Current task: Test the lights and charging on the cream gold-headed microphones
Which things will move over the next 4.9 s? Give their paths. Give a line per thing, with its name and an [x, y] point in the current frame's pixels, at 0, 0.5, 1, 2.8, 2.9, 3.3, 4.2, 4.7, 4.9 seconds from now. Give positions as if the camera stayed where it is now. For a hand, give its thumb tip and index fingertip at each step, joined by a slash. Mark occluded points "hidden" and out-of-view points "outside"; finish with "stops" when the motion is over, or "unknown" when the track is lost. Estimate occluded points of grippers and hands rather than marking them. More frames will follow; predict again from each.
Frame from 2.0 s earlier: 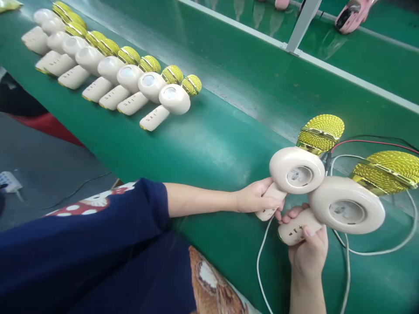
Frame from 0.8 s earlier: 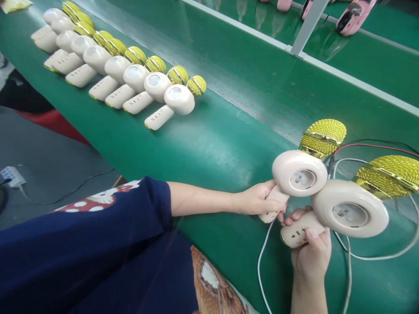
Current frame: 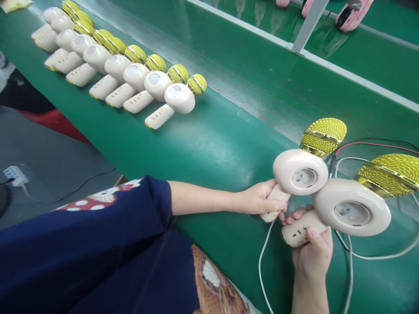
cream microphone with gold head: [299, 174] [299, 174] [301, 180] [294, 186] [292, 187] [301, 178] [266, 194] [200, 262] [199, 264]
cream microphone with gold head: [350, 208] [350, 208] [353, 215] hidden [322, 201] [326, 205] [321, 224] [239, 287] [239, 286]
left hand: [292, 209]/[285, 197] [291, 210]/[285, 197] [285, 190]/[289, 210] [288, 198]/[303, 213] [286, 201]/[298, 211] [281, 181]/[295, 208] [256, 229]/[254, 219] [187, 309]/[198, 285] [185, 306]/[194, 287]
right hand: [309, 225]/[306, 211] [307, 225]/[306, 214] [357, 252]/[324, 232] unknown

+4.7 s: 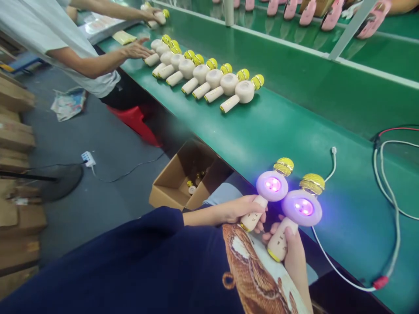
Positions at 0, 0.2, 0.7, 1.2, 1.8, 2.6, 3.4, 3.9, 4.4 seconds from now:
cream microphone with gold head: [300, 212] [299, 213] [299, 216] [300, 217] stops
left hand: [268, 211]/[266, 208] [263, 213]/[263, 210] [266, 209]/[265, 211] [266, 215]/[264, 211] [254, 228]/[274, 213] [268, 215]/[262, 214] [251, 234]/[265, 222] [252, 226]/[273, 213] [258, 216]/[269, 210]
right hand: [287, 225]/[282, 217] [283, 226]/[278, 215] [283, 229]/[276, 220] [283, 230]/[276, 223] [267, 233]/[274, 222] [283, 233]/[275, 224] [270, 245]/[281, 220] [277, 249]/[282, 222] [282, 241]/[282, 222]

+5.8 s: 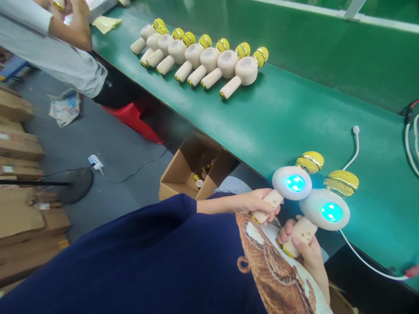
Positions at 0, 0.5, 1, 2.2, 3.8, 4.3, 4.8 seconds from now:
cream microphone with gold head: [291, 185] [289, 186] [287, 185] [305, 142] [315, 118] [343, 87] outside
cream microphone with gold head: [323, 211] [323, 212] [323, 211] [352, 153] hidden [363, 133] [363, 133]
left hand: [277, 218]/[282, 205] [272, 224]/[285, 206] [281, 204]/[281, 204] [301, 169]/[298, 164] [292, 135]/[334, 147] [321, 122]/[335, 127] outside
right hand: [293, 236]/[298, 218] [292, 242]/[293, 228] [311, 230]/[295, 226] [322, 180]/[310, 180] unknown

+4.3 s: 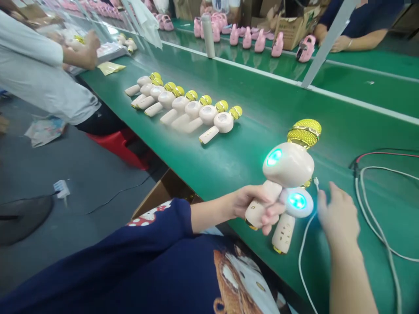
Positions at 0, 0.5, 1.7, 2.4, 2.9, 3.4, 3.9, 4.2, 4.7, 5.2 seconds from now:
cream microphone with gold head: [286, 170] [381, 135] [403, 156] [415, 157] outside outside stops
white charging cable: [300, 262] hidden outside outside hidden hidden hidden hidden hidden hidden
left hand: [270, 201]/[285, 204] outside/[382, 196] outside outside outside outside/[418, 226] outside/[417, 224] outside outside outside

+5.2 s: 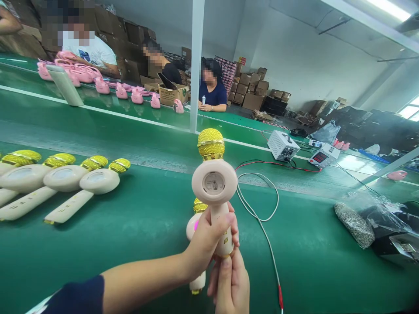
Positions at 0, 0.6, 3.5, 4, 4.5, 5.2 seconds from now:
cream microphone with gold head: [215, 189] [217, 185] [127, 195] [121, 193] stops
cream microphone with gold head: [194, 232] [194, 232] [194, 232] [199, 237] [222, 218] [219, 210]
white charging cable: [276, 266] [275, 263] hidden outside outside outside
left hand: [236, 214]/[230, 214] [238, 208]/[230, 207] [123, 202]/[123, 209] [212, 261]/[199, 265] [229, 227]/[231, 230] [232, 218]/[232, 226]

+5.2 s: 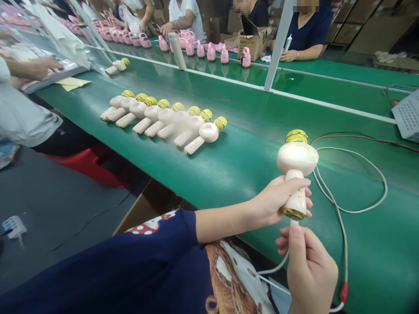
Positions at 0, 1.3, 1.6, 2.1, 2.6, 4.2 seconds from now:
cream microphone with gold head: [297, 166] [274, 158] [279, 160] [311, 133] [312, 129] [312, 119]
white charging cable: [274, 270] [355, 260] [360, 259] [281, 253] [279, 236] [395, 264]
left hand: [312, 181]/[309, 189] [295, 179]/[279, 172] [295, 181]/[281, 175] [327, 133]/[320, 149] [325, 128]/[325, 144] [356, 150]/[334, 146]
right hand: [296, 225]/[281, 235] [281, 205]/[264, 205] [281, 206]/[266, 209] [314, 203]/[297, 218] [318, 185]/[297, 204] [319, 203]/[283, 200]

